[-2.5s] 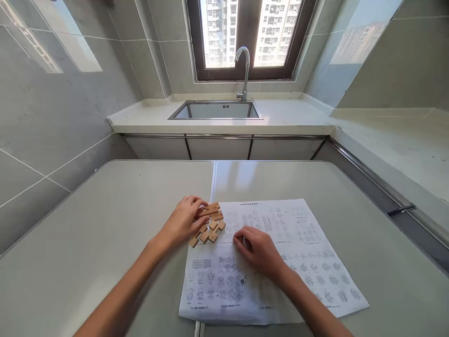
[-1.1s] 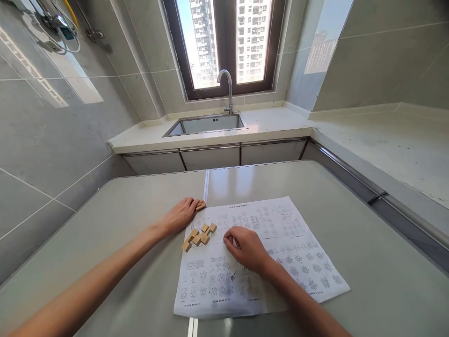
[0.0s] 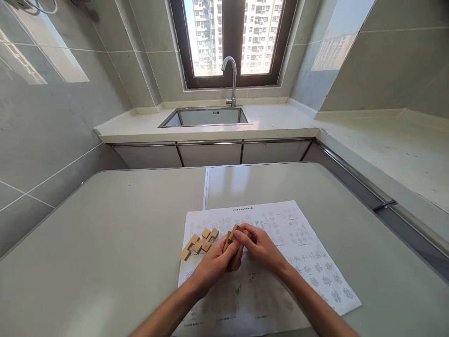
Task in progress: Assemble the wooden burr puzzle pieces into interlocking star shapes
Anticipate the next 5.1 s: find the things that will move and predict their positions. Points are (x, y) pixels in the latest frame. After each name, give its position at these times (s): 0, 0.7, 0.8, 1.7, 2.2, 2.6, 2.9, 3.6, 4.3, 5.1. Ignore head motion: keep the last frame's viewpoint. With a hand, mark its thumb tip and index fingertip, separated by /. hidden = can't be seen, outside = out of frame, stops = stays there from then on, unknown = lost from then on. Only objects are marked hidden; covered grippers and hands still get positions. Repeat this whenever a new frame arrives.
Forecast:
brown wooden slat with oval slot: (236, 234) (240, 224) (240, 224) (245, 237) (254, 211) (249, 217) (243, 221) (244, 225) (235, 237) (242, 226)
brown notched slat with black mark: (234, 248) (232, 242) (235, 243) (242, 238) (238, 237) (235, 236) (235, 238) (234, 238) (232, 236) (239, 233)
dark brown notched wooden slat: (231, 246) hidden hidden (227, 244) (222, 240) (221, 239) (219, 241) (218, 241) (216, 240) (219, 240)
left hand: (243, 237)/(235, 254) (233, 234)/(243, 242) (237, 237)/(242, 247) (247, 249)/(240, 248) (235, 237)/(235, 240) (232, 237)/(231, 239) (230, 237)/(231, 242) (229, 237)/(230, 241) (228, 235)/(228, 243) (220, 232)/(227, 238)
right hand: (236, 231)/(236, 241) (251, 219)/(249, 230) (252, 220)/(250, 229) (253, 225)/(250, 233) (263, 214)/(264, 222) (254, 221)/(258, 228) (248, 230)/(251, 233) (249, 235)/(249, 235) (242, 249)/(240, 249) (248, 234)/(251, 237)

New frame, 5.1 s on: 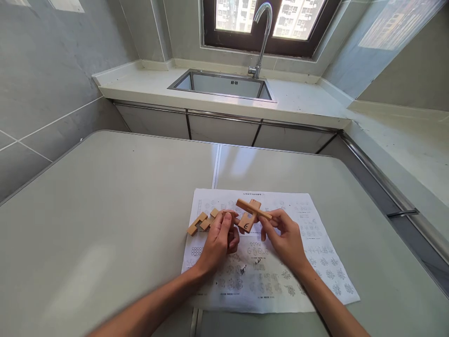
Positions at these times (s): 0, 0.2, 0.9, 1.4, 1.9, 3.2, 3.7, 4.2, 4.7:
brown wooden slat with oval slot: (254, 210) (257, 207) (263, 212) (251, 218) (246, 218) (251, 221) (251, 226) (253, 224) (250, 250)
brown notched slat with black mark: (250, 216) (256, 215) (267, 221) (252, 227) (247, 227) (249, 235) (244, 239) (245, 238) (257, 258)
dark brown notched wooden slat: (230, 220) (231, 220) (234, 218) (232, 211) (228, 209) (240, 215) (236, 220) (238, 221) (258, 247)
left hand: (233, 213)/(237, 219) (230, 211)/(240, 225) (233, 211)/(236, 225) (231, 212)/(241, 212) (227, 217)/(232, 196) (259, 260)/(239, 202) (259, 262)/(246, 210) (259, 257)/(242, 208) (266, 281)/(259, 225)
right hand: (260, 218)/(262, 222) (267, 214)/(268, 221) (273, 216)/(276, 224) (262, 222)/(265, 229) (255, 222)/(257, 231) (254, 226)/(257, 232) (251, 231)/(257, 236) (254, 233)/(248, 225) (279, 243)/(238, 225)

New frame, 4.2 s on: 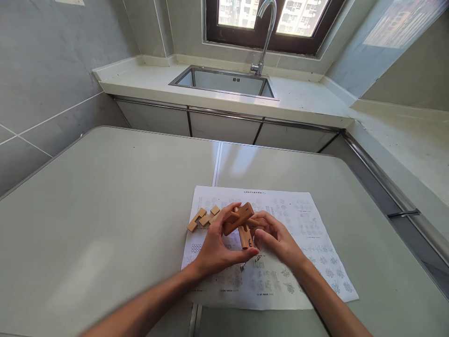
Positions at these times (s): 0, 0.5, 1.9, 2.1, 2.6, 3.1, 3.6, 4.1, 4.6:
brown wooden slat with oval slot: (253, 222) (250, 247) (249, 235) stops
brown notched slat with black mark: (245, 235) (257, 256) (249, 239) stops
dark brown notched wooden slat: (239, 218) (259, 244) (251, 235) stops
left hand: (259, 255)/(243, 205) (266, 278)/(260, 223) (267, 268)/(250, 213) (266, 267)/(252, 214) (266, 266)/(250, 214) stops
right hand: (255, 231)/(249, 223) (280, 241)/(238, 222) (270, 230)/(244, 228) (268, 231)/(243, 230) (270, 228)/(245, 228) (264, 225)/(247, 228) (262, 225)/(247, 228) (262, 223)/(247, 228) (274, 221)/(247, 227)

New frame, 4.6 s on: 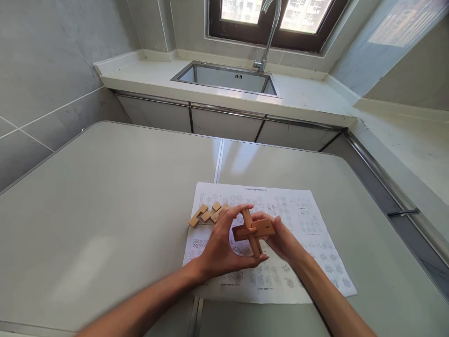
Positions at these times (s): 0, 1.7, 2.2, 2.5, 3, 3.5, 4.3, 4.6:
brown wooden slat with oval slot: (253, 230) hidden (302, 193) stops
brown notched slat with black mark: (252, 233) hidden (301, 195) stops
dark brown notched wooden slat: (253, 229) hidden (303, 193) (301, 194) stops
light notched wooden block: (199, 216) (199, 216) (199, 216) (199, 216) (199, 216) hidden hidden (239, 215)
light notched wooden block: (212, 212) (212, 212) (212, 212) (212, 212) (212, 212) hidden hidden (242, 215)
light notched wooden block: (220, 213) (220, 213) (220, 213) (220, 213) (220, 213) (220, 215) (243, 217) (251, 218)
left hand: (265, 259)/(253, 209) (246, 235)/(253, 225) (246, 235)/(255, 231) (247, 236)/(255, 235) (248, 238)/(256, 238) (229, 221)/(235, 211) (253, 230)/(250, 212) (258, 235)/(256, 201)

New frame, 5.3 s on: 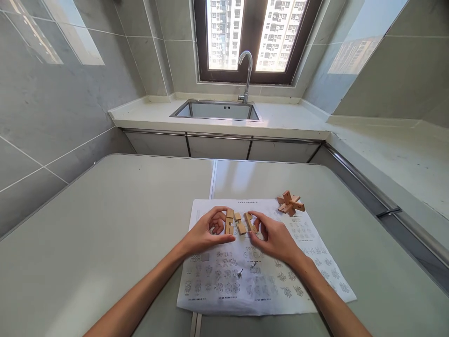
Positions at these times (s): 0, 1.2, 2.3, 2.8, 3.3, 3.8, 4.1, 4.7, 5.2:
light notched wooden block: (229, 223) (231, 232) (232, 229) (232, 233) (232, 233) (228, 223) (227, 225) (231, 235) (231, 235)
light notched wooden block: (240, 224) (240, 224) (240, 224) (240, 224) (240, 224) (244, 231) (241, 233) (239, 236) (240, 239)
light notched wooden block: (250, 223) (234, 230) (233, 229) (233, 229) (233, 229) (228, 219) (228, 221) (232, 229) (232, 230)
left hand: (236, 240)/(232, 212) (239, 246)/(234, 220) (240, 249)/(235, 222) (239, 254)/(236, 225) (239, 253)/(235, 225) (236, 239)/(229, 214) (232, 241)/(229, 215) (231, 242)/(234, 222) (231, 243)/(236, 224)
right hand: (252, 232)/(248, 214) (241, 234)/(238, 227) (245, 232)/(237, 225) (245, 232)/(236, 224) (244, 232)/(238, 225) (240, 233)/(239, 227) (239, 234)/(236, 229) (240, 237)/(241, 236) (240, 239)/(243, 239)

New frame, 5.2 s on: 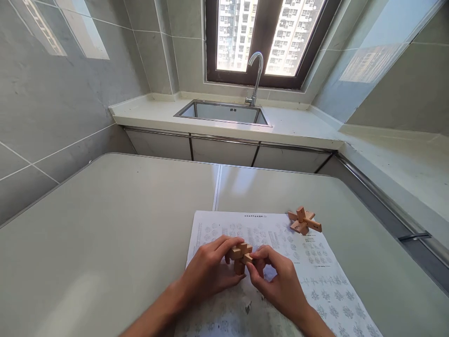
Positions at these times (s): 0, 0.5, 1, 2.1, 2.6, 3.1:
light notched wooden block: (240, 259) (239, 260) (239, 260) (242, 263) (242, 257) (271, 221)
light notched wooden block: (247, 257) (247, 256) (245, 260) (245, 263) (246, 258) (273, 224)
light notched wooden block: (241, 251) (241, 252) (238, 254) (236, 260) (237, 253) (273, 219)
left hand: (239, 266)/(245, 245) (237, 266)/(243, 247) (238, 268)/(243, 249) (243, 288)/(248, 249) (239, 276)/(245, 238) (232, 244)/(231, 235)
right hand: (250, 263)/(254, 264) (248, 261)/(251, 263) (248, 265)/(250, 266) (251, 257)/(245, 270) (252, 251)/(245, 266) (273, 227)/(273, 228)

